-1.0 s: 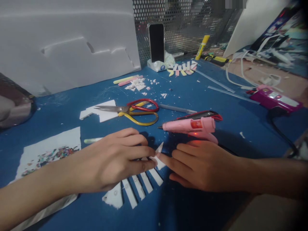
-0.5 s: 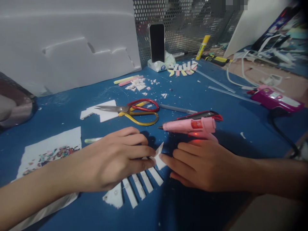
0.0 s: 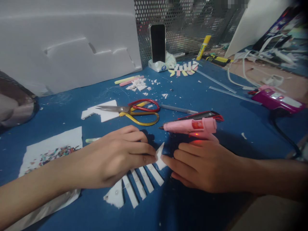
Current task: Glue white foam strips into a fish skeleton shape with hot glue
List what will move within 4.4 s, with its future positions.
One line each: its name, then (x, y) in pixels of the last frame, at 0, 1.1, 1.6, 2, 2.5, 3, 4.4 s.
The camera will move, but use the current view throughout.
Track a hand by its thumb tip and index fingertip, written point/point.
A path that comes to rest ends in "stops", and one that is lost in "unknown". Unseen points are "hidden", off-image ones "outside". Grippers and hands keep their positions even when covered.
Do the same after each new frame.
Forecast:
pink hot glue gun: (196, 127) (196, 127) (196, 127) (196, 127) (194, 127) (209, 124) (202, 150)
left hand: (139, 161)/(161, 165) (147, 166)/(159, 168) (147, 165)/(160, 168) (145, 167)/(157, 168) (139, 166)/(157, 170) (145, 167)/(158, 169) (139, 164)/(157, 168)
right hand: (175, 173)/(168, 160) (174, 171)/(167, 160) (187, 185)/(179, 171) unknown

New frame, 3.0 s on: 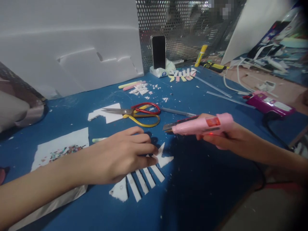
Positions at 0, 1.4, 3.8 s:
pink hot glue gun: (205, 125) (198, 147) (204, 151)
right hand: (204, 139)/(197, 138) (202, 162)/(189, 148) (205, 166)/(194, 151)

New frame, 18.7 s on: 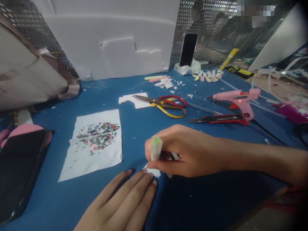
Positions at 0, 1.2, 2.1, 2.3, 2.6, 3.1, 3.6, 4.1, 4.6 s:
white marker with green ends: (156, 149) (157, 156) (162, 153) (166, 151) (160, 159) (160, 156) (160, 156) (174, 134) (248, 143)
left hand: (142, 204)/(155, 187) (145, 210)/(156, 188) (142, 204)/(155, 187) (143, 204)/(155, 187) (145, 204)/(155, 187) (143, 204)/(156, 188) (133, 201)/(154, 188) (138, 206)/(158, 189) (135, 202)/(160, 185)
right hand: (151, 169)/(158, 168) (153, 173)/(161, 173) (156, 170)/(160, 171) (157, 169)/(159, 172) (155, 172)/(161, 175) (158, 172)/(162, 175) (157, 172)/(163, 174) (163, 168)/(166, 165) (214, 149)/(203, 140)

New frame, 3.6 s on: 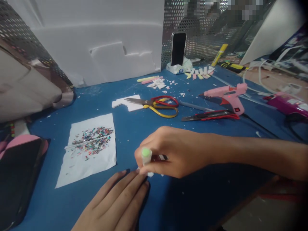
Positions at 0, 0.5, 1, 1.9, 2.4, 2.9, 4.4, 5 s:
white marker with green ends: (147, 157) (153, 134) (217, 137) (177, 156) (170, 162) stops
left hand: (127, 201)/(147, 187) (130, 205)/(150, 187) (129, 202)/(152, 184) (156, 179)/(146, 137) (144, 171)/(143, 139) (143, 166)/(142, 136) (145, 168)/(145, 138) (146, 169)/(146, 139)
right hand: (144, 171)/(151, 173) (143, 168)/(149, 165) (197, 146)/(188, 138) (173, 193)/(166, 155) (164, 182)/(159, 161) (163, 177)/(159, 160) (163, 175)/(157, 159) (163, 174)/(157, 158)

